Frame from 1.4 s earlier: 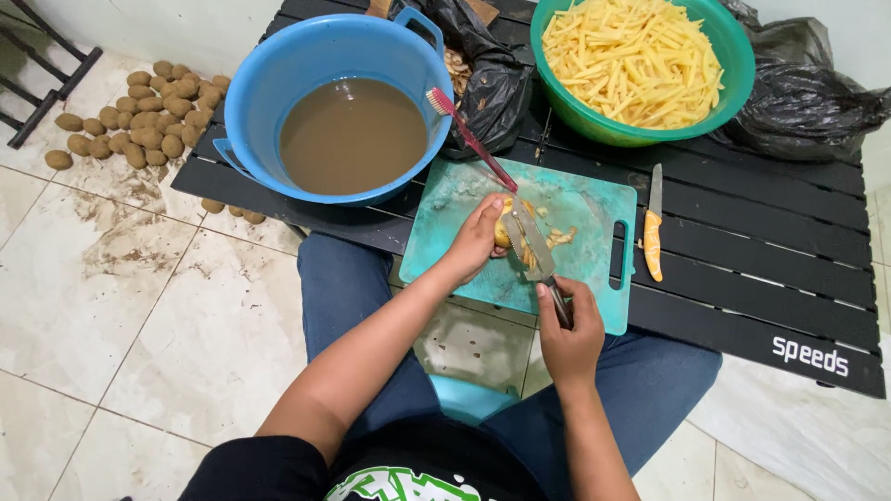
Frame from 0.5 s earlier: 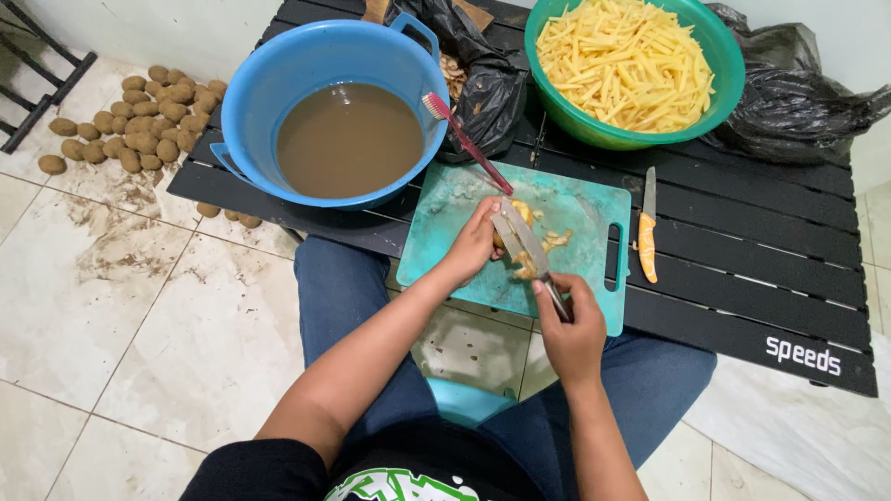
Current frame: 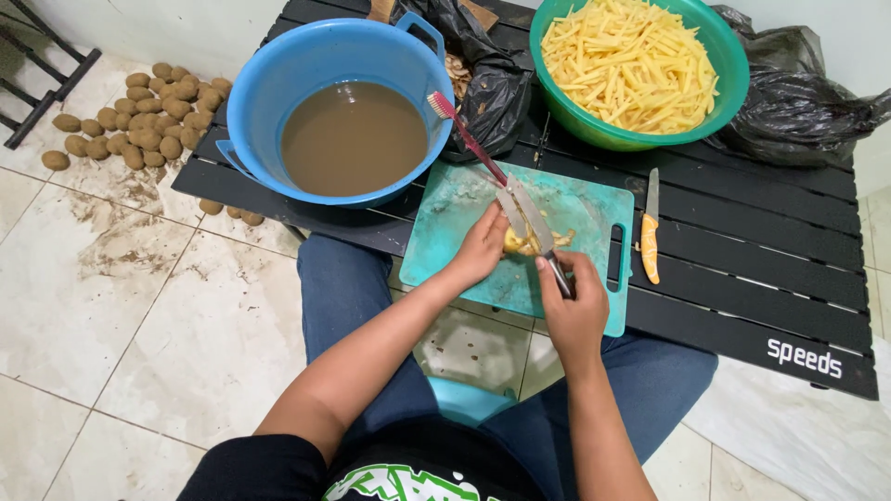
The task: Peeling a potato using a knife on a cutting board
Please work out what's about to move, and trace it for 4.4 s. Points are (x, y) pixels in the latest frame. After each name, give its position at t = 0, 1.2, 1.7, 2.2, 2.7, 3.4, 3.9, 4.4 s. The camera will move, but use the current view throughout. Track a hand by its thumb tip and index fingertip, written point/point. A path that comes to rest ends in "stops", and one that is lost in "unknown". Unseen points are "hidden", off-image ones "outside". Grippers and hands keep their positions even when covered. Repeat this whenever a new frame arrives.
slotted metal peeler knife with dark handle: (537, 237) (567, 230) (547, 247) (545, 262) (556, 235) (556, 234) (554, 243) (547, 254)
left hand: (502, 214)/(514, 205) (516, 220)/(528, 210) (511, 223)/(524, 213) (515, 223)/(524, 210) (520, 226)/(528, 218) (522, 226)/(520, 211) (524, 228)/(524, 215) (515, 214)/(515, 208)
right hand: (541, 260)/(554, 259) (573, 257)/(580, 254) (553, 273)/(560, 269) (552, 285)/(561, 282) (555, 261)/(565, 259) (561, 257)/(564, 256) (559, 267)/(563, 266) (552, 278)/(557, 276)

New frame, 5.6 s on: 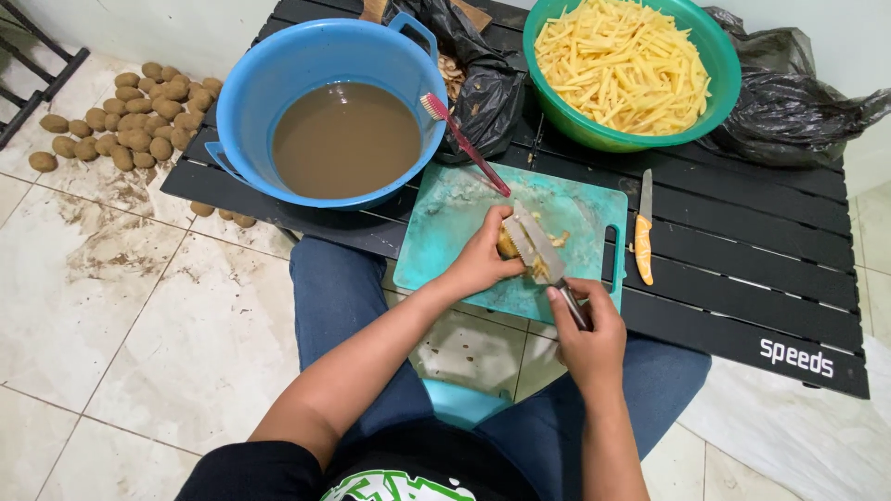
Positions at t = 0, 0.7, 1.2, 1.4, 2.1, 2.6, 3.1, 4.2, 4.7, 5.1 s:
slotted metal peeler knife with dark handle: (548, 266) (563, 251) (546, 249) (561, 239) (565, 250) (551, 266) (551, 270) (554, 266) (553, 269) (549, 261)
left hand: (532, 266)/(515, 215) (529, 269)/(519, 223) (533, 264)/(519, 223) (529, 274)/(524, 232) (525, 276)/(524, 235) (525, 268)/(515, 222) stops
right hand: (553, 291)/(564, 285) (568, 274)/(574, 268) (551, 274)/(558, 270) (570, 261)/(573, 259) (571, 273)/(576, 271) (555, 289)/(568, 287) (557, 294)/(568, 292) (558, 288)/(567, 288) (557, 296)/(568, 290) (556, 287)/(564, 286)

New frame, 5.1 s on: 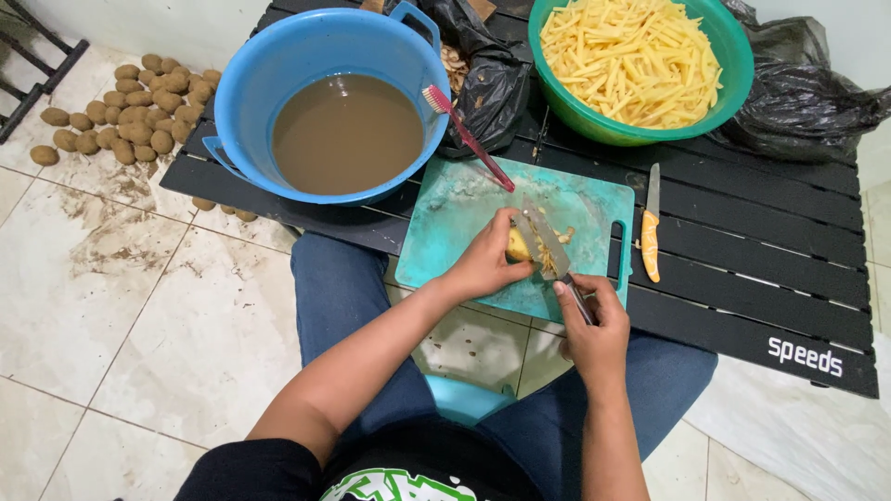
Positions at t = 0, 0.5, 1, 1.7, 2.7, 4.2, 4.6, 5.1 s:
partly peeled yellow potato: (519, 244) (523, 233) (517, 235) (525, 229) (516, 224) (537, 241) (506, 208) (511, 210)
slotted metal peeler knife with dark handle: (554, 259) (592, 249) (559, 262) (615, 239) (581, 239) (576, 235) (596, 241) (529, 253)
left hand: (531, 269)/(522, 219) (533, 260)/(522, 217) (527, 258)/(522, 220) (535, 256)/(522, 208) (521, 249)/(511, 197) (538, 266)/(543, 219) (496, 215)/(500, 189) (493, 188)/(523, 216)
right hand: (560, 285)/(569, 284) (595, 280)/(603, 275) (562, 286)/(572, 285) (614, 273)/(626, 269) (586, 281)/(597, 260) (583, 275)/(594, 252) (606, 267)/(606, 257) (537, 280)/(547, 272)

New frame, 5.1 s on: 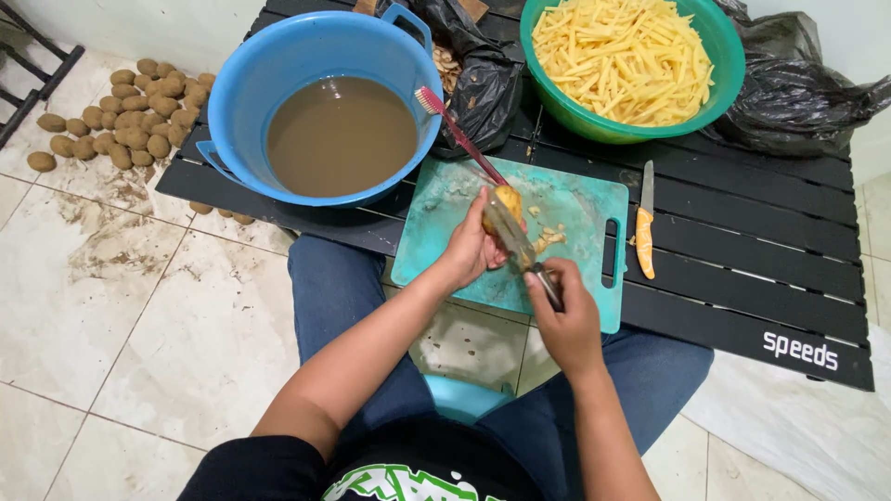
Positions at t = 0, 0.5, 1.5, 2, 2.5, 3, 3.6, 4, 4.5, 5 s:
partly peeled yellow potato: (505, 209) (505, 212) (500, 231) (500, 235) (501, 210) (503, 213) (495, 228) (504, 232) (505, 226) (530, 205)
slotted metal peeler knife with dark handle: (523, 252) (520, 247) (526, 249) (528, 244) (516, 257) (519, 253) (523, 240) (531, 226) (541, 229) (572, 227)
left hand: (486, 188)/(518, 215) (488, 194)/(501, 194) (489, 205)/(511, 209) (492, 208)/(509, 229) (473, 199)/(498, 221) (481, 201)/(504, 231) (485, 202)/(510, 224) (492, 207)/(517, 225) (483, 202)/(511, 208) (532, 221)/(523, 170)
right hand: (531, 278)/(541, 270) (524, 271)/(535, 267) (533, 275)/(537, 269) (533, 270)/(542, 263) (525, 278)/(532, 273) (527, 274)/(532, 273) (531, 262)/(535, 264) (535, 249)/(541, 248) (548, 251)/(554, 250) (576, 258)/(580, 254)

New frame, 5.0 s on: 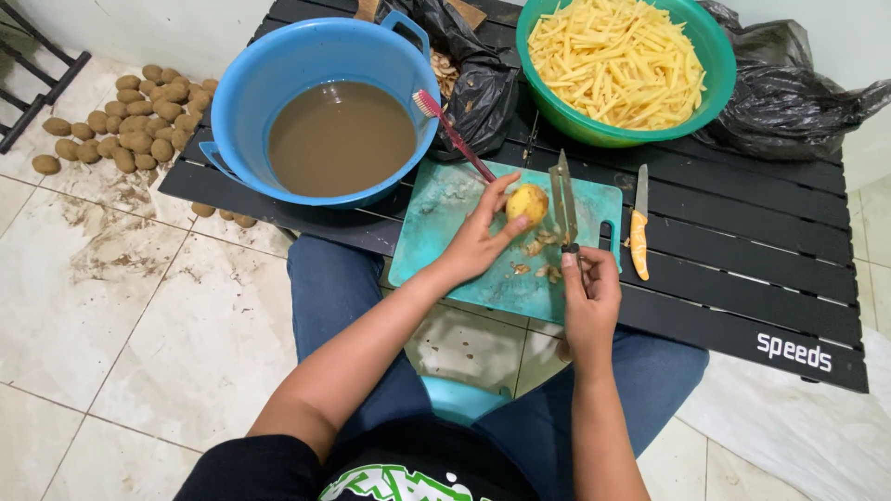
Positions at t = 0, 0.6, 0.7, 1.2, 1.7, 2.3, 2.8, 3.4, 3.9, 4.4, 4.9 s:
partly peeled yellow potato: (526, 206) (504, 224) (503, 225) (502, 215) (511, 236) (494, 232) (514, 246) (493, 229) (503, 218) (500, 223) (495, 232)
slotted metal peeler knife with dark handle: (568, 228) (558, 231) (564, 234) (517, 259) (565, 227) (529, 251) (564, 222) (524, 247) (517, 257) (519, 250) (522, 239)
left hand: (528, 222)/(519, 172) (493, 212)/(514, 197) (486, 203)/(512, 200) (488, 194)/(502, 226) (504, 204)/(520, 236) (493, 193)/(509, 224) (509, 211)/(525, 236) (486, 198)/(505, 215) (479, 198)/(501, 212) (479, 203)/(503, 217) (486, 205)/(509, 221)
right hand: (571, 258)/(576, 255) (561, 260)/(569, 256) (566, 261)/(572, 257) (525, 278)/(532, 278) (568, 253)/(574, 253) (539, 270)/(543, 269) (570, 245)/(572, 249) (531, 266)/(538, 267) (520, 281)/(535, 280) (527, 267)/(530, 272) (530, 257)/(533, 263)

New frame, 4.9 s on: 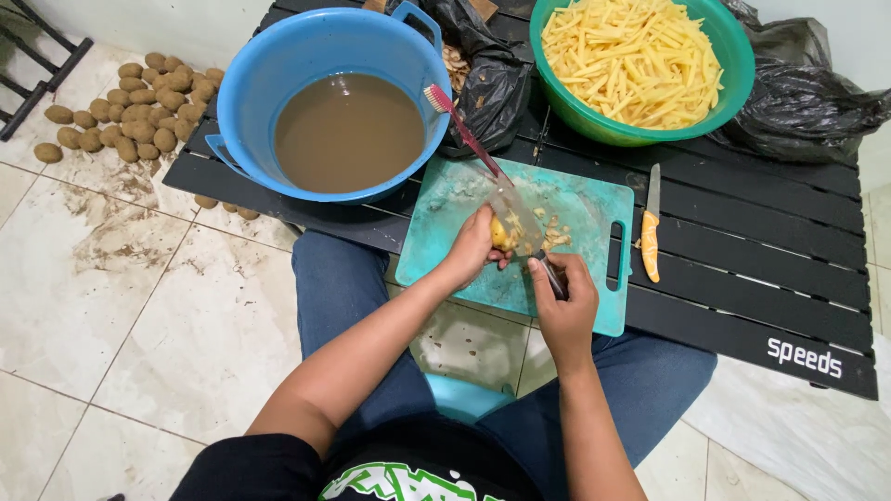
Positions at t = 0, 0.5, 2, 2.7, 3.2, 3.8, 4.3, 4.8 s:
partly peeled yellow potato: (503, 231) (500, 229) (514, 239) (528, 256) (507, 240) (504, 241) (520, 247) (505, 242)
slotted metal peeler knife with dark handle: (532, 239) (536, 248) (551, 254) (558, 245) (540, 261) (536, 266) (561, 250) (540, 263)
left hand: (494, 203)/(517, 220) (485, 200)/(509, 204) (507, 222)/(524, 212) (526, 243)/(540, 233) (492, 216)/(515, 215) (490, 215)/(508, 210) (508, 227)/(530, 226) (489, 216)/(514, 213)
right hand: (539, 258)/(542, 264) (543, 269)/(550, 273) (560, 275)/(564, 279) (567, 268)/(570, 273) (549, 285)/(555, 289) (545, 291)/(552, 293) (569, 275)/(572, 280) (550, 288)/(554, 293)

